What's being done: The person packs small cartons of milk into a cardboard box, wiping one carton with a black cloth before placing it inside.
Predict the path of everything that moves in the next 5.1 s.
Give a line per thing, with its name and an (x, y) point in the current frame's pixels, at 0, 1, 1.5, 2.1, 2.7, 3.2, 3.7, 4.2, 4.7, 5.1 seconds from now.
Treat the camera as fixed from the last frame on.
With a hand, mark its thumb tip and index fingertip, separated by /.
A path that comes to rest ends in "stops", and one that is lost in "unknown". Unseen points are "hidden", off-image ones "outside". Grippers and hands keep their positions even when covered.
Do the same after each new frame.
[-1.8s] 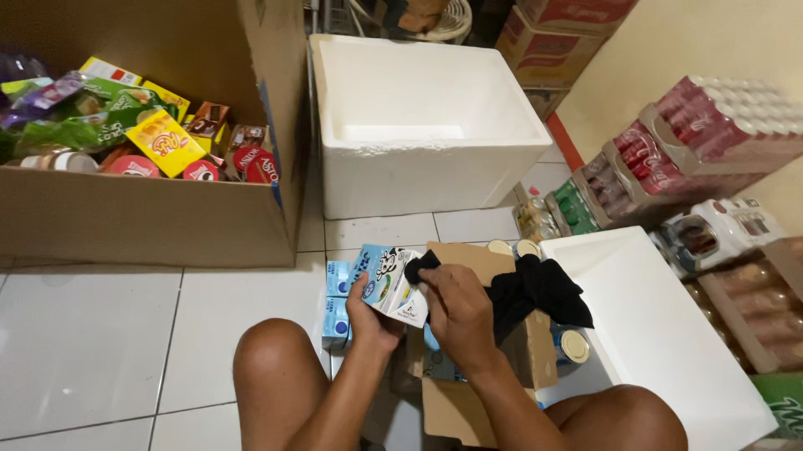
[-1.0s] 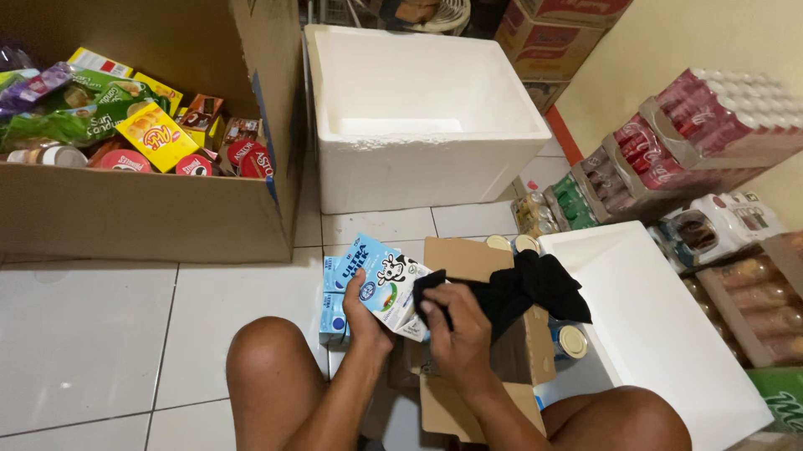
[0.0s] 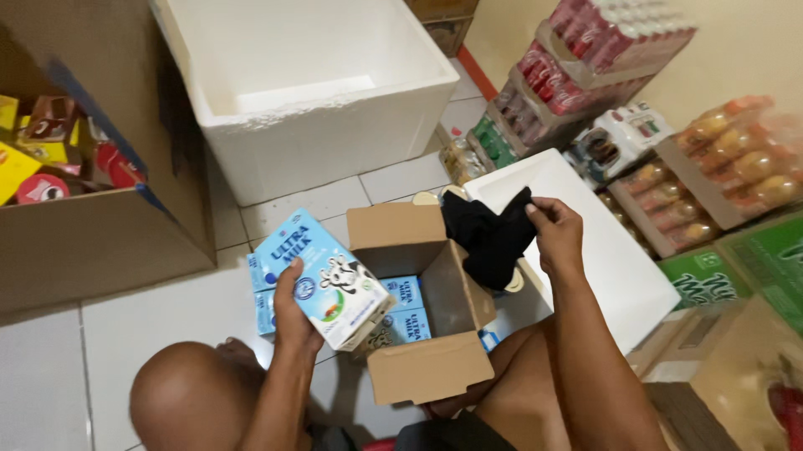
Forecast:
blue Ultra Milk carton: (398, 293) (409, 269) (449, 272) (438, 258) (409, 288) (407, 282) (395, 290) (391, 301) stops
left hand: (301, 256)/(318, 254) (409, 305)/(373, 246) (443, 320)/(403, 231) (411, 311)/(402, 236) (396, 322)/(388, 265) (388, 311)/(392, 258) (377, 302)/(375, 271) (381, 298)/(374, 289) (392, 345)/(390, 341) (391, 339)/(388, 329)
right hand: (528, 206)/(533, 198) (427, 285)/(430, 220) (492, 277)/(483, 217) (509, 276)/(519, 179) (441, 312)/(418, 258) (440, 301)/(421, 255) (423, 306)/(411, 268) (412, 300)/(404, 276) (401, 334)/(408, 333) (400, 338)/(409, 333)

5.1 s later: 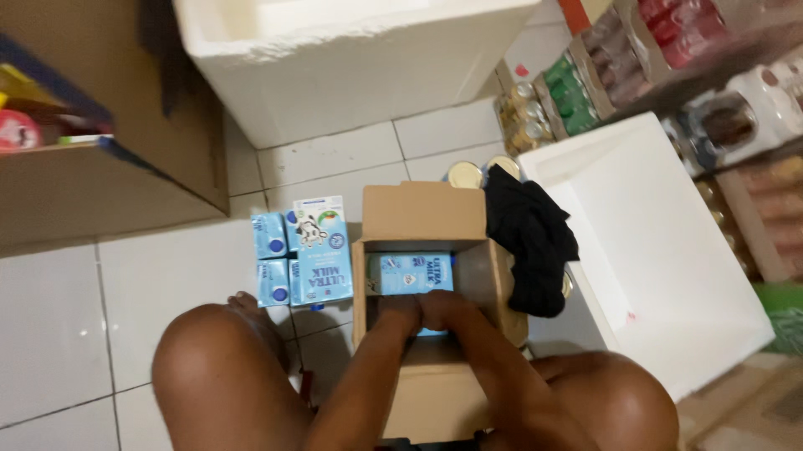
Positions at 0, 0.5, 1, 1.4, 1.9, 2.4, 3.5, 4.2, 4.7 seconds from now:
blue Ultra Milk carton: (321, 249) (321, 249) (322, 245) (322, 244) (283, 227) (390, 257) (378, 256) (378, 258) (370, 254)
left hand: (410, 321)/(409, 306) (363, 249)/(361, 237) (358, 278)/(309, 242) (359, 266)/(305, 237) (306, 266)/(255, 218) (390, 310)/(365, 238) (385, 278)/(426, 238) (356, 284)/(387, 241) (359, 262)/(330, 220)
right hand: (419, 325)/(430, 319) (441, 306)/(431, 286) (471, 303)/(460, 267) (462, 305)/(457, 272) (472, 293)/(471, 257) (496, 292)/(495, 260) (516, 267)/(522, 238) (397, 284)/(403, 244) (381, 294)/(400, 252)

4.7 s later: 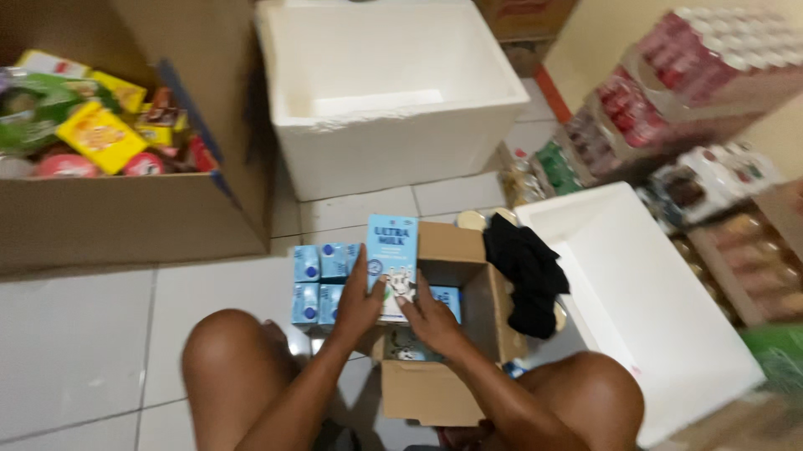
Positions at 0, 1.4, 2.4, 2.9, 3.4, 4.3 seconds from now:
black cloth: (524, 273) (514, 277) (502, 272) (493, 270) (501, 268) (494, 276)
left hand: (382, 274)/(361, 242) (384, 276)/(361, 242) (390, 277)/(365, 252) (375, 272)/(373, 253) (374, 280)/(367, 254) (374, 282)/(376, 263)
right hand: (398, 299)/(415, 272) (519, 292)/(545, 287) (428, 266)/(426, 253) (384, 304)/(383, 267) (394, 259)/(392, 236) (405, 295)/(386, 275)

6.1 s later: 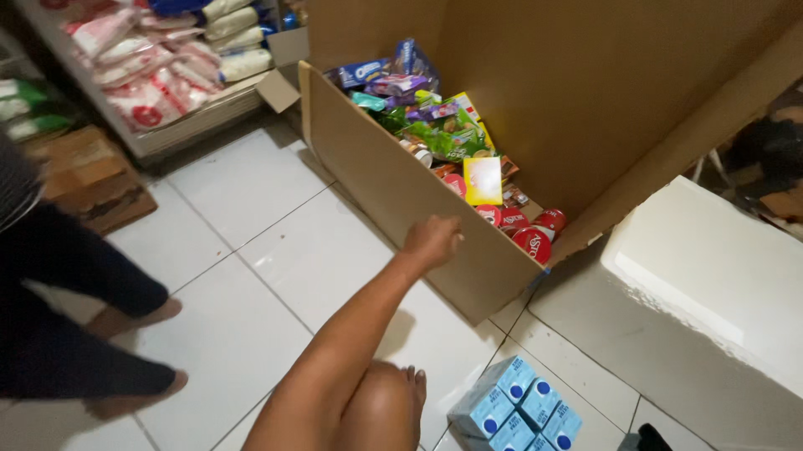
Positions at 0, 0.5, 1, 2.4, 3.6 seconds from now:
large cardboard box of snacks: (470, 144) (455, 142) (445, 146) (347, 173) (379, 197)
left hand: (461, 239)/(456, 234) (423, 215)/(422, 182) (395, 230)/(390, 197) (297, 336)/(278, 315) (480, 410)/(459, 362)

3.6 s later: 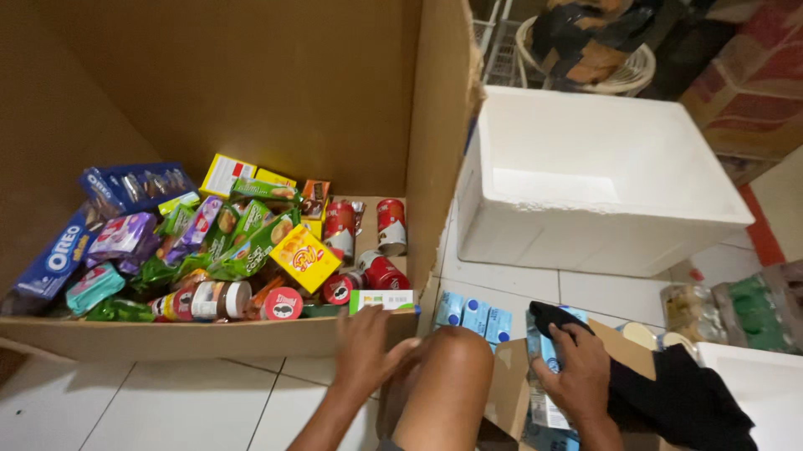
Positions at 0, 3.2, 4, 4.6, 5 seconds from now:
blue Ultra Milk carton: (553, 367) (552, 360) (550, 356) (561, 351) (559, 351)
black cloth: (671, 391) (687, 400) (673, 394) (682, 390) (681, 391)
large cardboard box of snacks: (238, 213) (255, 262) (309, 257) stops
left hand: (416, 340)/(388, 313) outside/(426, 440) (544, 350)/(529, 322) (539, 338)/(534, 314) (537, 339)/(535, 318)
right hand: (537, 356)/(551, 326) (533, 335)/(548, 319) (574, 386)/(569, 349) (578, 318)/(567, 302) (545, 380)/(539, 376)

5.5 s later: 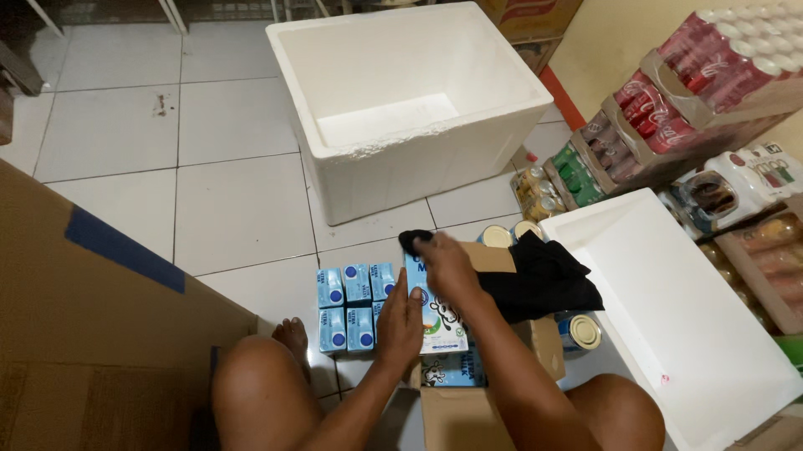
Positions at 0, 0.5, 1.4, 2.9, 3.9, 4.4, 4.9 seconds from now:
black cloth: (540, 281) (545, 283) (539, 285) (545, 292) (542, 300) (547, 285) (540, 287)
left hand: (415, 291)/(404, 271) (417, 292)/(403, 271) (413, 293)/(404, 272) (421, 292)/(403, 272) (414, 285)/(424, 273) (417, 286)/(413, 264) (405, 282)/(412, 267)
right hand: (427, 260)/(415, 255) (447, 260)/(440, 253) (420, 257)/(418, 241) (460, 334)/(448, 320) (439, 343)/(434, 317) (439, 250)/(435, 238) (432, 297)/(425, 290)

